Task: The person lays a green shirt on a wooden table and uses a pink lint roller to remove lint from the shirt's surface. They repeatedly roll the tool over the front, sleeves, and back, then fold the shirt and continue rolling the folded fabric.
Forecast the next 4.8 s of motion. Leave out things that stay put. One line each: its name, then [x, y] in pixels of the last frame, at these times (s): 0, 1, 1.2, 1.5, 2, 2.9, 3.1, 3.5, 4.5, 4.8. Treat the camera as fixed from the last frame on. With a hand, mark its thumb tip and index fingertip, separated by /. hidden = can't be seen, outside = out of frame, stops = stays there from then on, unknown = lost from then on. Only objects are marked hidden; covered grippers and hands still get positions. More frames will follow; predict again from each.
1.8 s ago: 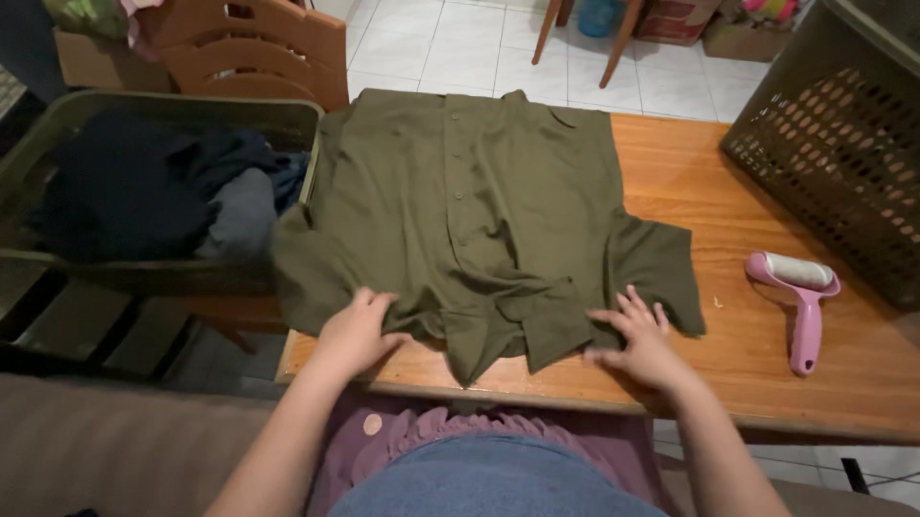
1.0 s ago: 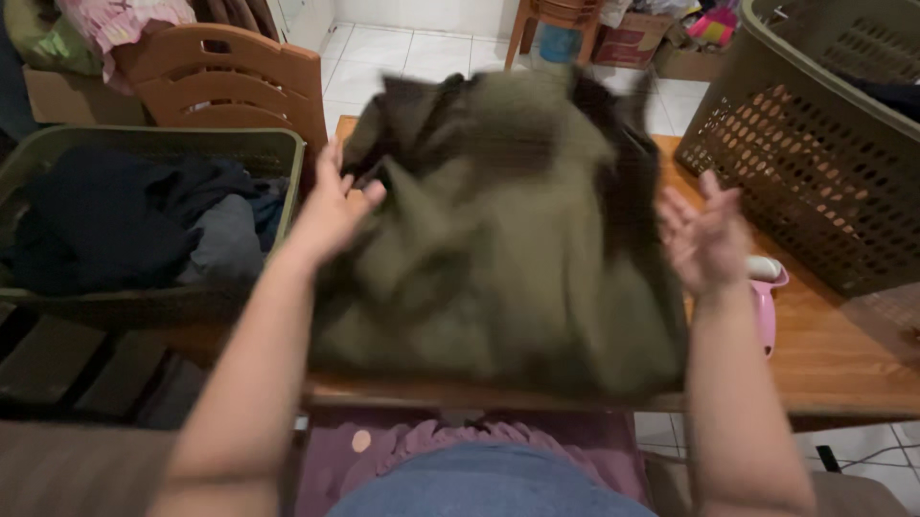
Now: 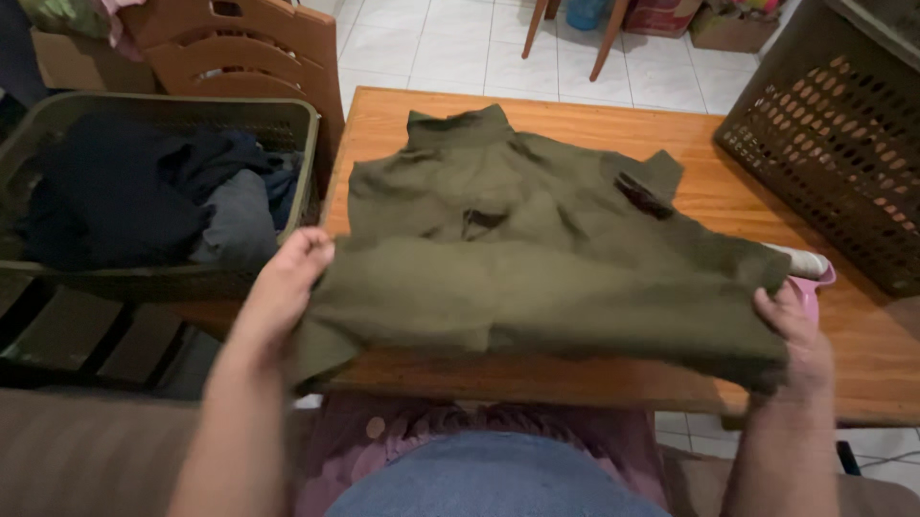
olive green shirt: [532, 266] [483, 285] stops
pink lint roller: [805, 279] [805, 279] [805, 279] [686, 262] [369, 217] [393, 181] [459, 224] [625, 288] [621, 239] [567, 142]
left hand: [325, 257]/[330, 255] [312, 235]/[261, 200] [434, 289]/[413, 237] [421, 320]/[386, 251] [394, 294]/[330, 236] [397, 303]/[377, 255] [394, 299]/[375, 254] [509, 269]/[490, 213] [523, 283]/[502, 223] [520, 283]/[500, 224]
right hand: [752, 295]/[752, 259] [661, 322]/[704, 275] [752, 278]/[820, 251] [702, 303]/[719, 273] [401, 234]/[405, 220] [406, 194]/[413, 186] [474, 239]/[478, 227] [648, 328]/[648, 302] [625, 269]/[631, 261] [571, 157]/[577, 150]

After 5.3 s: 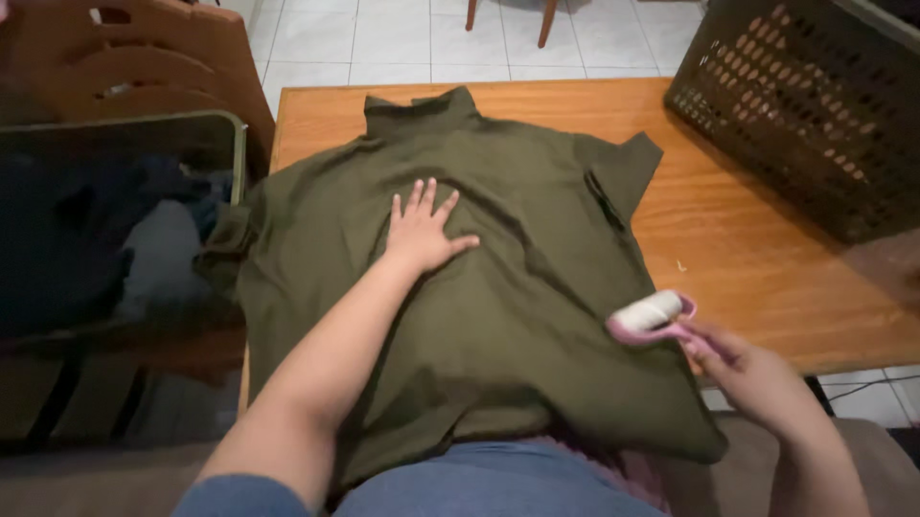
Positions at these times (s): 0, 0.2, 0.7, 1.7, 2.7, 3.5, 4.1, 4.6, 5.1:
olive green shirt: [453, 287] [431, 277] [441, 258] [538, 280] [468, 256] [481, 265] [416, 172] [433, 259] [436, 253]
pink lint roller: [660, 322] [611, 294] [563, 230] [791, 279] stops
left hand: [478, 243]/[452, 189] [449, 242]/[421, 181] [399, 340]/[366, 286] [378, 240]/[405, 247] [277, 314]/[303, 292] [293, 210]/[333, 205] [259, 284]/[289, 271] [304, 369]/[294, 344] [269, 383]/[191, 327]
right hand: [689, 348]/[686, 323] [619, 337]/[640, 307] [585, 250]/[603, 229] [640, 377]/[651, 389] [646, 250]/[677, 234] [655, 201]/[639, 179] [700, 228]/[708, 171] [674, 294]/[719, 258] [525, 342]/[531, 288]

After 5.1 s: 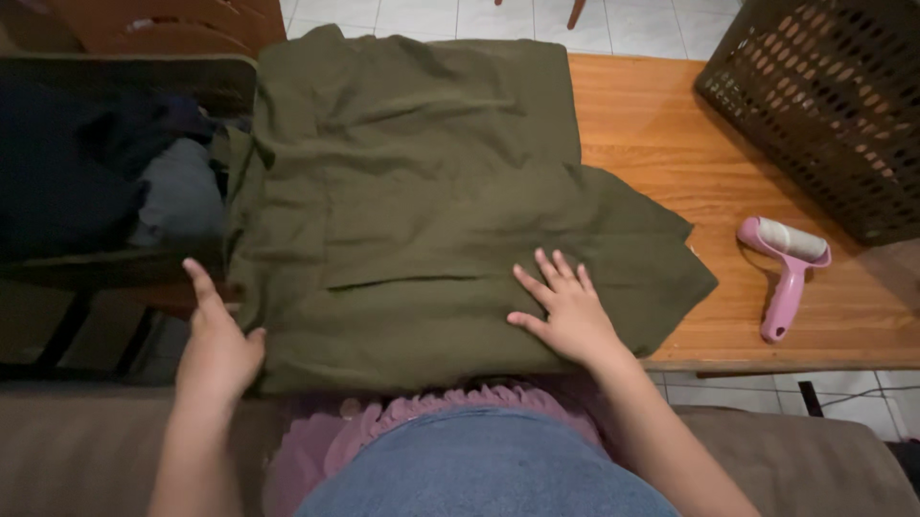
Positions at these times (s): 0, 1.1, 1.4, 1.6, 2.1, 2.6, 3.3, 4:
pink lint roller: [788, 260] [363, 304] [414, 300] [645, 309] [397, 220] [663, 278] [646, 231] [718, 231]
left hand: [268, 331]/[195, 269] [314, 318]/[299, 258] [321, 307]/[326, 276] [344, 303]/[333, 278] [427, 342]/[357, 239] [431, 310]/[398, 256] [471, 294]/[424, 226] [286, 286]/[228, 270]
right hand: [521, 312]/[531, 259] [412, 315]/[396, 297] [463, 308]/[454, 295] [681, 325]/[675, 314] [433, 250]/[423, 231] [689, 291]/[682, 275] [671, 246]/[662, 229] [668, 260]/[735, 226]

